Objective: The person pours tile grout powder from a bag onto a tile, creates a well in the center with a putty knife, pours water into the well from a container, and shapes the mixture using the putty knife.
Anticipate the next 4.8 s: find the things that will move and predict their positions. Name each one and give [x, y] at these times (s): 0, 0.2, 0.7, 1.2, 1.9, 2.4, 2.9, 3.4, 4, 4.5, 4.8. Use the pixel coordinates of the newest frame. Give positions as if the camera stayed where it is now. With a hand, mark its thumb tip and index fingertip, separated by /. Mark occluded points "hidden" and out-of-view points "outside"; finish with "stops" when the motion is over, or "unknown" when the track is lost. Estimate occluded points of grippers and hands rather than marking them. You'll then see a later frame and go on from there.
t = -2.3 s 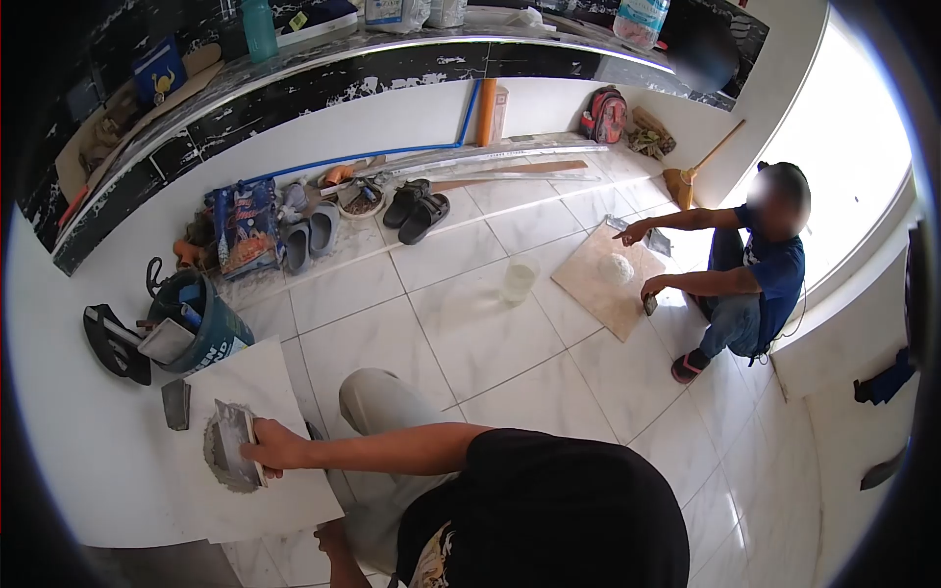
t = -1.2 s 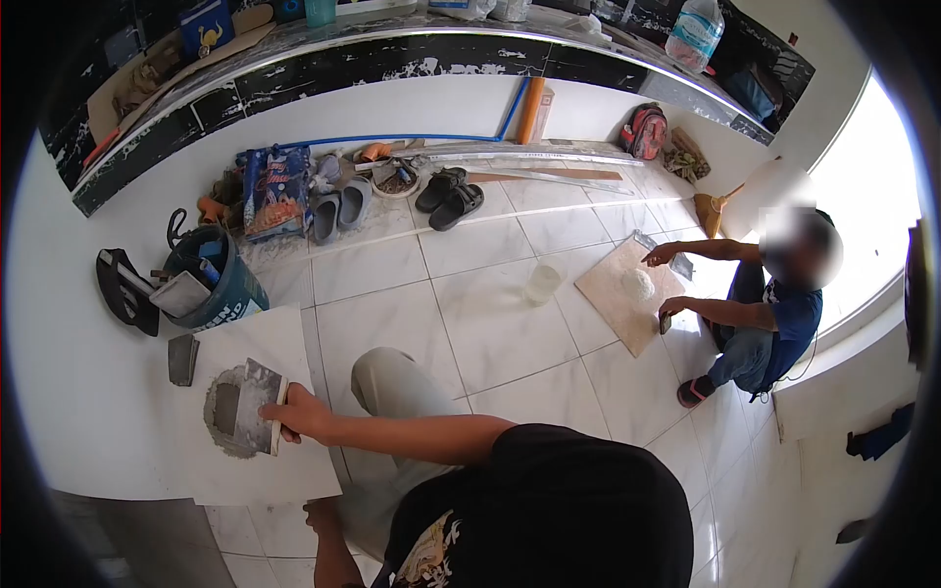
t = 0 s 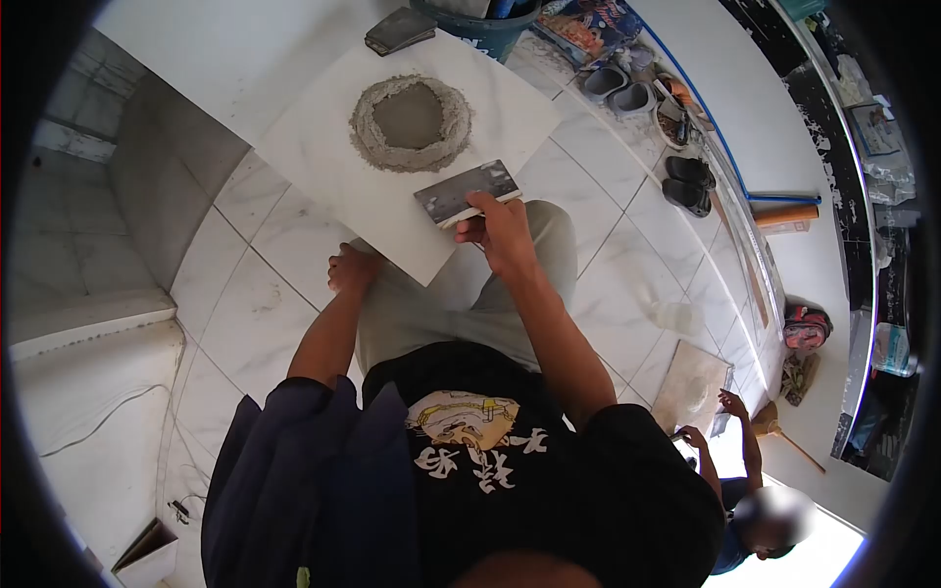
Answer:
wide putty knife with pale handle: [466, 193] [459, 182] [468, 168] [436, 183] [430, 194] [448, 180] [467, 168] [490, 165] [480, 134] [479, 120] [421, 157]
left hand: [387, 251]/[344, 251] [387, 253]/[345, 252] [388, 249]/[344, 249] [388, 252]/[343, 253] [387, 253]/[344, 252] [387, 250]/[344, 250] [388, 253]/[345, 252] [387, 251]/[343, 252] [387, 252]/[343, 252] [378, 257]/[341, 254] [327, 279]/[320, 261]
right hand: [473, 192]/[465, 200] [465, 181]/[460, 190] [473, 166]/[466, 174] [436, 179]/[428, 186] [430, 196]/[422, 203] [451, 182]/[441, 188] [474, 164]/[468, 175] [503, 156]/[497, 166] [484, 128]/[483, 140] [485, 125]/[488, 132] [431, 184]/[425, 186]

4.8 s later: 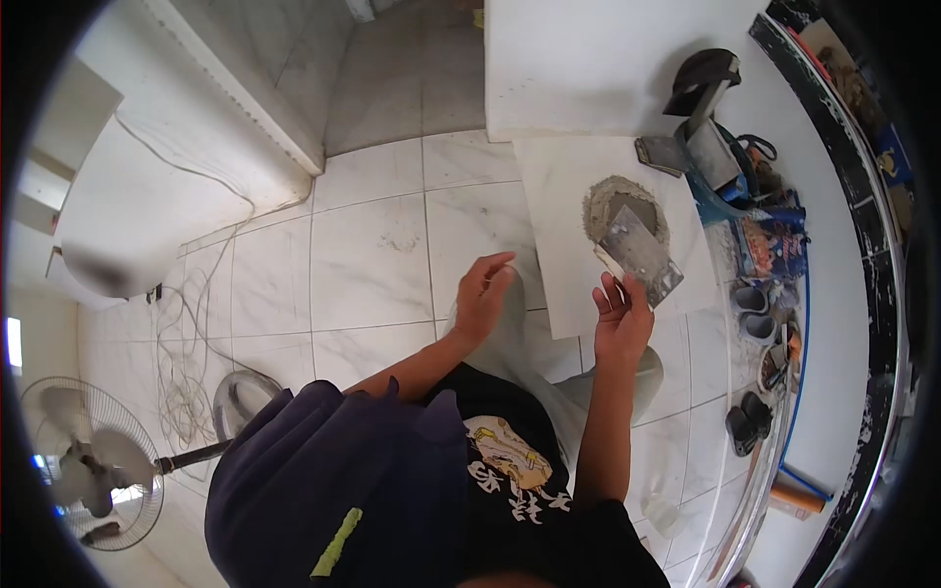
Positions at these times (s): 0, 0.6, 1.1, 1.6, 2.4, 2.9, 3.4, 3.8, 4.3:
wide putty knife with pale handle: [640, 256] [476, 190] [513, 216] [548, 219] [612, 202] [633, 188] [637, 163] [692, 250] [643, 209]
left hand: [506, 272]/[509, 256] [460, 191]/[462, 185] [503, 214]/[500, 203] [546, 215]/[541, 208] [618, 196]/[611, 186] [638, 182]/[640, 150] [638, 172]/[647, 143] [672, 266]/[687, 246] [636, 206]/[633, 182]
right hand: [633, 277]/[625, 276] [682, 329]/[675, 323] [650, 362]/[640, 354] [659, 369]/[644, 367] [662, 373]/[648, 369] [661, 374]/[647, 375] [663, 375]/[653, 374] [702, 271]/[709, 255] [698, 331]/[676, 325]

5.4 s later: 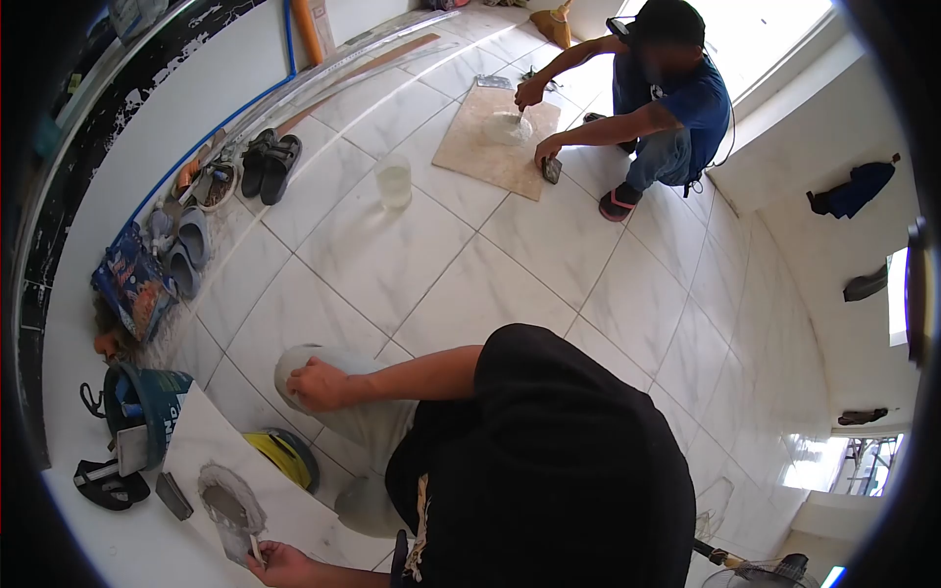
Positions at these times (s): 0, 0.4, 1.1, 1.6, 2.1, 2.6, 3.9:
wide putty knife with pale handle: [243, 544] [233, 544] [231, 548] [221, 561] [231, 557] [242, 520] [178, 454]
left hand: [241, 556]/[240, 548] [239, 563]/[231, 552] [235, 565]/[237, 560] [235, 566]/[230, 570] [235, 569]/[232, 573] [248, 548]/[241, 543] [345, 510]/[341, 533]
right hand: [304, 397]/[295, 396] [305, 397]/[298, 395] [338, 347]/[329, 339] [604, 348]/[607, 346] [577, 341]/[578, 338] [337, 432]/[339, 417] [175, 453]/[166, 446]

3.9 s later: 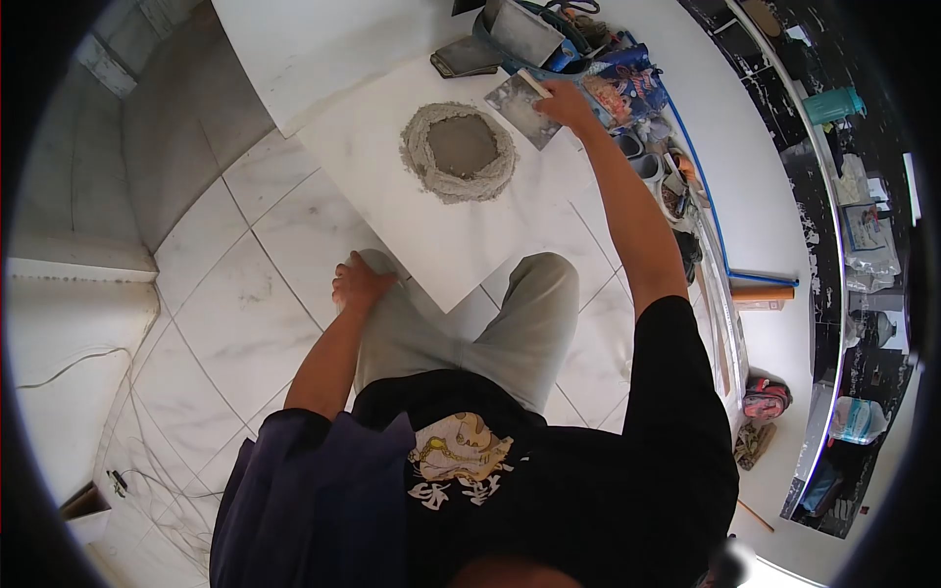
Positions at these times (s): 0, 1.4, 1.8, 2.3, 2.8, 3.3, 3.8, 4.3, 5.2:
wide putty knife with pale handle: [525, 107] [443, 86] [452, 77] [393, 109] [431, 98] [381, 125] [416, 120] [408, 106] [561, 136]
left hand: [392, 280]/[351, 254] [390, 277]/[348, 256] [391, 277]/[350, 255] [390, 277]/[349, 255] [393, 279]/[354, 257] [391, 277]/[350, 256] [391, 277]/[352, 258] [390, 276]/[349, 255] [418, 255]/[418, 248]
right hand: [533, 107]/[535, 95] [450, 75]/[445, 65] [463, 65]/[452, 57] [392, 88]/[374, 86] [436, 76]/[420, 71] [383, 101]/[365, 105] [423, 90]/[406, 94] [412, 81]/[394, 79] [565, 136]/[572, 132]

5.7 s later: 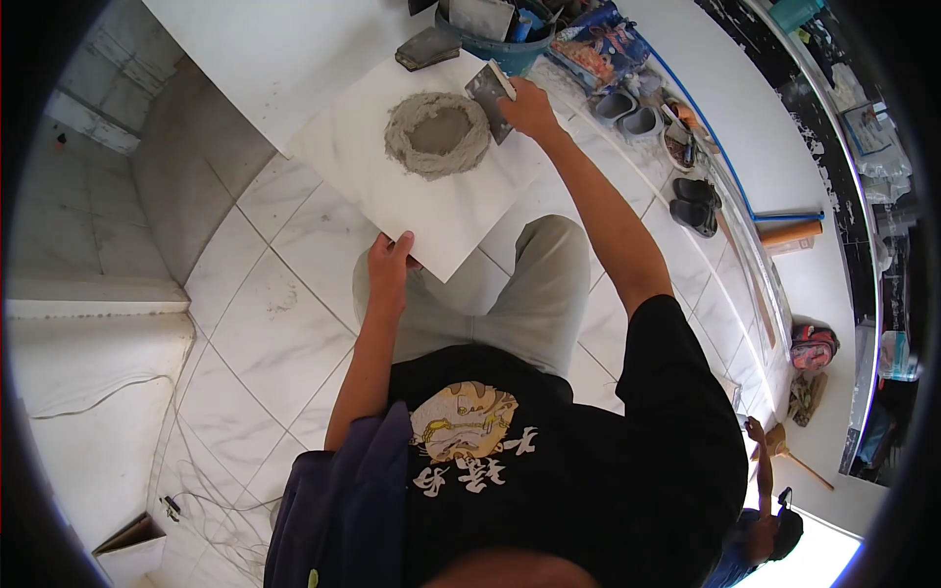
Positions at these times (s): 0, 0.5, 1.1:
wide putty knife with pale handle: [493, 100] [543, 126] [631, 215]
small dark metal scraper: [426, 49] [426, 49] [392, 39]
left hand: [409, 232]/[410, 225] [389, 59]/[376, 74] [394, 55]/[373, 42]
right hand: [502, 96]/[504, 85] [556, 136]/[552, 132] [643, 231]/[639, 222]

